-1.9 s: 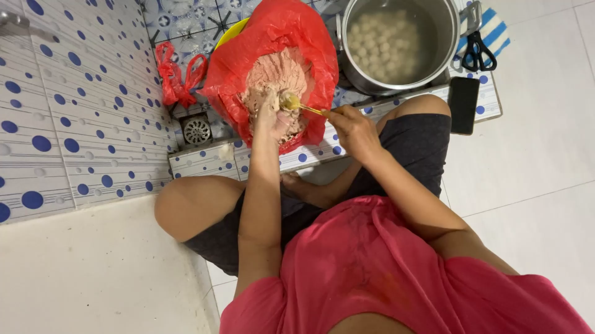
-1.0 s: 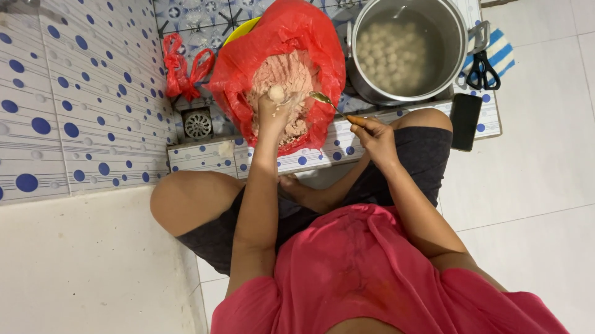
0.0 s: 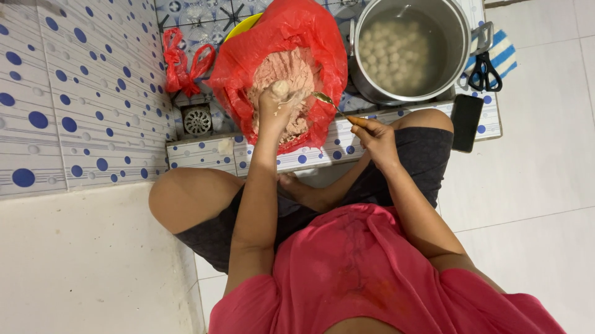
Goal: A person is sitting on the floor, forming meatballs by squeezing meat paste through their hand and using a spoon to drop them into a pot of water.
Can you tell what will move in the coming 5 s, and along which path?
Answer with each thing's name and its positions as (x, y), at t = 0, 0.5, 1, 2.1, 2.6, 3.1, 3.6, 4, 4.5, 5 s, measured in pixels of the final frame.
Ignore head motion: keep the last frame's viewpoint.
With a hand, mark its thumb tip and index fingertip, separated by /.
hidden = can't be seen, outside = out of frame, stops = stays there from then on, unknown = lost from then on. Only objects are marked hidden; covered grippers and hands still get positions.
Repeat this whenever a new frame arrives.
gold spoon: (338, 109) (338, 110) (338, 111) (340, 110) (318, 92) (300, 98) (323, 110) (398, 66) (388, 69) (410, 61)
pale pink meatball: (280, 89) (281, 90) (282, 91) (281, 92) (283, 95) (278, 94) (304, 98) (386, 64) hidden hidden
left hand: (305, 94)/(294, 93) (302, 90)/(294, 83) (292, 87)/(287, 88) (286, 79)/(293, 90) (309, 97)/(295, 93) (302, 97)/(295, 98) (290, 112)/(291, 110) (293, 106)/(290, 106) (260, 93)/(255, 95) (284, 121)/(272, 122)
right hand: (352, 126)/(353, 117) (351, 127)/(352, 117) (351, 128)/(351, 118) (355, 127)/(354, 119) (341, 113)/(336, 106) (326, 115)/(318, 111) (351, 123)/(340, 118) (408, 75)/(406, 72) (401, 81)/(396, 76) (423, 77)/(419, 74)

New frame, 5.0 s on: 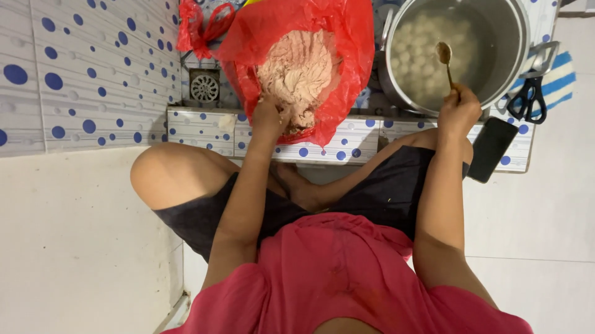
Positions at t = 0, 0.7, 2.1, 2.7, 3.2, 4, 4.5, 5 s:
gold spoon: (448, 70) (439, 71) (436, 73) (436, 73) (443, 72) stops
pale pink meatball: hidden hidden hidden hidden hidden (266, 78) (278, 80) (290, 82)
left hand: (294, 109)/(281, 106) (306, 121)/(281, 117) (300, 119)/(300, 123) (279, 63)/(272, 65) (274, 71)/(274, 81) (294, 78)/(285, 78) (290, 58)/(281, 85) (315, 85)/(301, 82)
right hand: (457, 91)/(454, 86) (449, 89)/(445, 85) (447, 92)/(443, 87) stops

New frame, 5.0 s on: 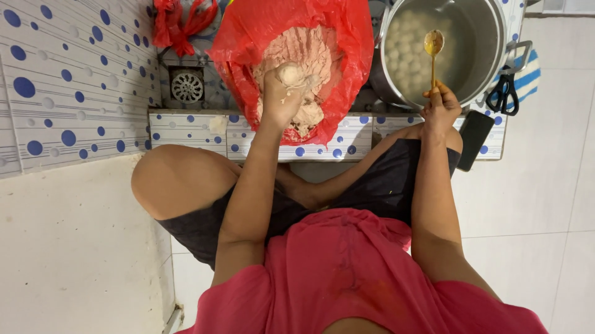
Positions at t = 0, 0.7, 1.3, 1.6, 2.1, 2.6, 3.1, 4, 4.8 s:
gold spoon: (433, 61) (434, 61) (433, 61) (433, 62) (432, 62) (432, 62) (432, 62) (432, 61) (329, 49)
pale pink meatball: (290, 74) (301, 54) (306, 49) (308, 46) (309, 45) (306, 51) (307, 48) (307, 48) (302, 54)
left hand: (317, 77)/(302, 74) (324, 60)/(314, 40) (327, 48)/(321, 54) (333, 53)/(324, 35) (337, 53)/(320, 47) (323, 57)/(319, 44) (330, 44)/(326, 49) (330, 47)/(324, 49) (326, 55)/(322, 51)
right hand: (437, 85)/(434, 81) (438, 86)/(434, 81) (436, 85)/(432, 81) (436, 86)/(433, 81) (436, 86)/(432, 82) (436, 86)/(432, 82) (436, 86)/(432, 82) (436, 85)/(432, 82) (364, 73)/(353, 61)

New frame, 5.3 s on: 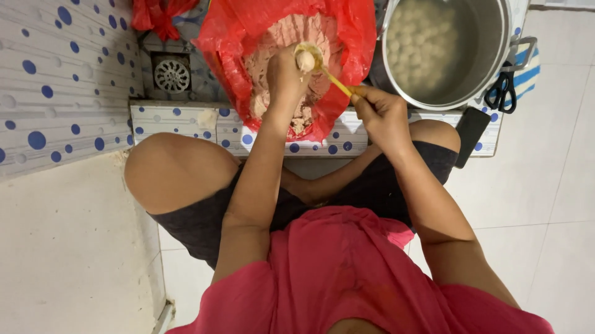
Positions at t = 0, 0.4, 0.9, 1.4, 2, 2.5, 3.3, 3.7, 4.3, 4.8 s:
gold spoon: (331, 77) (423, 51) (445, 42) (417, 58) (437, 52) (430, 58) (429, 67) stops
pale pink meatball: (305, 61) (412, 31) hidden hidden hidden hidden hidden hidden hidden hidden
pale pink meatball: hidden hidden hidden hidden hidden (262, 57) (265, 57) (236, 40) (264, 53) (276, 55)
left hand: (314, 68)/(308, 55) (291, 77)/(291, 42) (281, 92)/(282, 55) (297, 87)/(286, 71) (287, 50)/(282, 51) (294, 59)/(280, 54) (296, 56)/(285, 49) (235, 37)/(248, 48) (293, 57)/(283, 49) (309, 49)/(304, 49)
right hand: (355, 96)/(344, 91) (437, 75)/(432, 70) (451, 68)/(449, 55) (433, 75)/(423, 70) (442, 81)/(437, 72) (441, 78)/(437, 70) (435, 90)/(434, 81) stops

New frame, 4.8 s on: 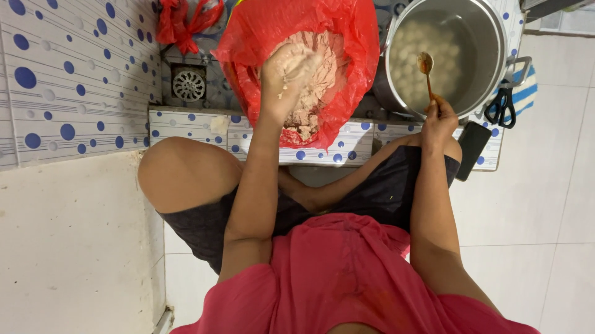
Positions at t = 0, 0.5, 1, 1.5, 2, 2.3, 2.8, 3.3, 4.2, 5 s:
gold spoon: (428, 79) (427, 78) (426, 79) (427, 79) (432, 80) (430, 64) (361, 69) (339, 77) (433, 65) (434, 77)
pale pink meatball: (290, 61) (295, 66) (301, 66) (306, 60) (308, 65) (309, 64) (312, 71) (309, 72) (422, 48) hidden
left hand: (320, 56)/(315, 57) (316, 68)/(308, 72) (320, 71)/(317, 53) (328, 65)/(309, 75) (331, 73)/(324, 57) (336, 71)/(315, 78) (343, 80)/(330, 62) (336, 79)/(333, 72) (281, 89)/(272, 71) (277, 118)/(266, 87)
right hand: (436, 101)/(432, 94) (435, 101)/(433, 93) (434, 101)/(432, 94) (435, 101)/(432, 94) (439, 103)/(437, 96) (436, 94)/(429, 90) (392, 100)/(387, 87) (376, 102)/(364, 91) (446, 85)/(439, 80) (442, 98)/(441, 93)

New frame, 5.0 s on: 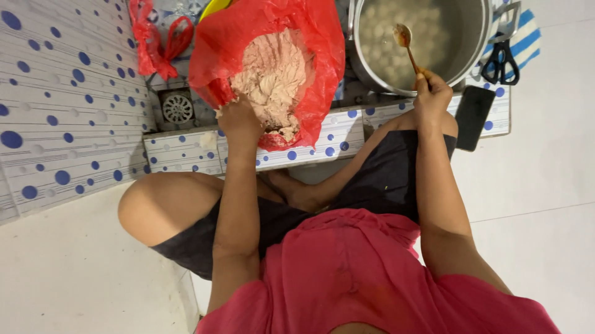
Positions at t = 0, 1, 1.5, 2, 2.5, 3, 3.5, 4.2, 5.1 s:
gold spoon: (410, 53) (413, 46) (413, 44) (413, 46) (410, 47) (410, 46) (409, 46) (375, 33) (273, 78)
pale pink meatball: hidden hidden hidden (244, 84) (246, 83) (248, 83) (247, 81) (250, 80) (260, 76)
left hand: (258, 127)/(241, 99) (249, 74)/(236, 78) (221, 63)/(250, 71) (267, 86)/(251, 69) (246, 73)/(244, 80) (271, 82)/(258, 75) (273, 83)/(260, 74) (270, 70)/(269, 76) (283, 76)/(278, 73)
right hand: (422, 73)/(420, 67) (423, 69)/(422, 63) (421, 67)/(419, 63) (422, 66)/(419, 61) (420, 66)/(416, 61) (420, 66)/(416, 60) (419, 66)/(416, 61) (393, 65)/(389, 57) (313, 99)/(299, 88)

